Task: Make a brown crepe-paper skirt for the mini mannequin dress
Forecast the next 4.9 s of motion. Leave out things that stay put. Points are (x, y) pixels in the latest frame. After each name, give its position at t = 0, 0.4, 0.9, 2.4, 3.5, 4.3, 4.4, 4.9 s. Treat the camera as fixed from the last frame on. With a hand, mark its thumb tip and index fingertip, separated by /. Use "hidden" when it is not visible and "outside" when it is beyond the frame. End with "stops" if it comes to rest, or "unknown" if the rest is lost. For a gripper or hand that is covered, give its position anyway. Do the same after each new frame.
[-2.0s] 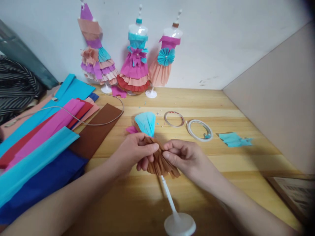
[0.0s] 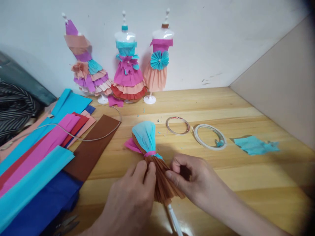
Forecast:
pleated brown crepe-paper piece: (162, 180) (164, 180) (169, 183) (174, 178) (167, 187) (158, 183) (158, 182) (158, 184)
left hand: (141, 179)/(153, 164) (150, 176)/(159, 163) (153, 172)/(159, 171) (165, 186)/(162, 180) (165, 181)/(174, 161) (159, 173)/(164, 149) (159, 172)/(163, 150) (150, 160)/(159, 144)
right hand: (168, 169)/(180, 179) (168, 167)/(181, 176) (164, 165)/(173, 168) (165, 159)/(172, 166) (163, 160)/(170, 169) (157, 182)/(162, 168) (158, 187)/(162, 168) (155, 165)/(165, 168)

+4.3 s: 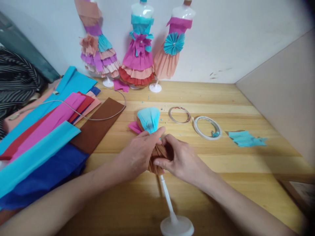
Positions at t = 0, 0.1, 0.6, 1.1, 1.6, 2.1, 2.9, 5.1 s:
pleated brown crepe-paper piece: (158, 158) (158, 157) (157, 159) (154, 159) (155, 160) (179, 174) (168, 187) (195, 129)
mini mannequin with turquoise fan bodice and pink sash: (154, 140) (154, 140) (153, 138) (152, 139) (153, 140) (166, 147) (160, 157) (155, 154)
left hand: (160, 149)/(167, 130) (161, 148)/(166, 131) (153, 139)/(163, 127) (152, 135)/(142, 147) (156, 142)/(151, 149) (173, 156)/(167, 158) (168, 156)/(168, 151) (165, 146)/(163, 148)
right hand: (156, 159)/(162, 148) (157, 162)/(162, 148) (156, 144)/(164, 148) (154, 147)/(165, 147) (155, 146)/(169, 148) (167, 147)/(183, 154) (170, 150)/(174, 156) (204, 121)/(205, 126)

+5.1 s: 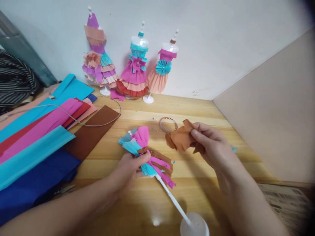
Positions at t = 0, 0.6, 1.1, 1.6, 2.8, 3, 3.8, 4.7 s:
pleated brown crepe-paper piece: (181, 137) (161, 183) (150, 143) (131, 138) (127, 135) (127, 134) (149, 139) (146, 152)
mini mannequin with turquoise fan bodice and pink sash: (147, 159) (154, 162) (161, 164) (161, 164) (148, 160) (146, 161) (149, 174) (149, 174)
right hand: (187, 131)/(188, 135) (162, 159)/(166, 166) (157, 146)/(157, 138) (169, 156)/(173, 164) (164, 183)/(171, 190) (164, 193)/(173, 199) (162, 132)/(154, 123) (146, 143)/(149, 137)

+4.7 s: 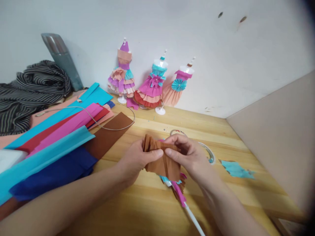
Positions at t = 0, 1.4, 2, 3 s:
pleated brown crepe-paper piece: (162, 159) (157, 150) (157, 161) (171, 202)
mini mannequin with turquoise fan bodice and pink sash: (169, 182) (169, 182) (169, 182) (187, 192)
left hand: (169, 151)/(165, 147) (156, 144)/(154, 140) (169, 162)/(167, 157) (176, 201)/(175, 204)
right hand: (163, 151)/(165, 146) (161, 150)/(159, 138) (164, 154)/(160, 136) (197, 207)/(197, 214)

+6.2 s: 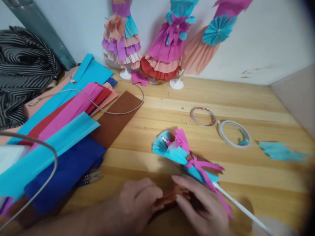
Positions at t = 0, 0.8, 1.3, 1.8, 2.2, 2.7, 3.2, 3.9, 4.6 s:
pleated brown crepe-paper piece: (168, 199) (158, 208) (159, 200) (167, 201) (171, 206) (167, 198) (165, 192) (165, 194) (166, 191)
right hand: (179, 192)/(173, 180) (176, 195)/(172, 193) (177, 199)/(171, 198) (188, 203)/(182, 190) (188, 215)/(189, 204) (182, 203)/(188, 202) (179, 197)/(182, 191) (181, 202)/(180, 194) (183, 198)/(179, 188)

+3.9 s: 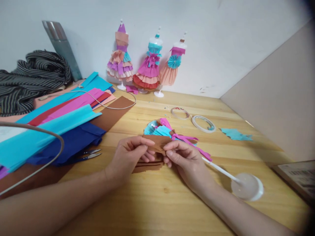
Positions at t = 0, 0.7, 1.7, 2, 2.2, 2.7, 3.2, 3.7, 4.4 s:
right hand: (166, 151)/(166, 150) (168, 150)/(165, 149) (165, 151)/(165, 153) (163, 152)/(161, 147) (164, 150)/(162, 146) (167, 149)/(169, 155) (165, 147)/(170, 154) (165, 148)/(172, 156) (166, 148)/(165, 149)

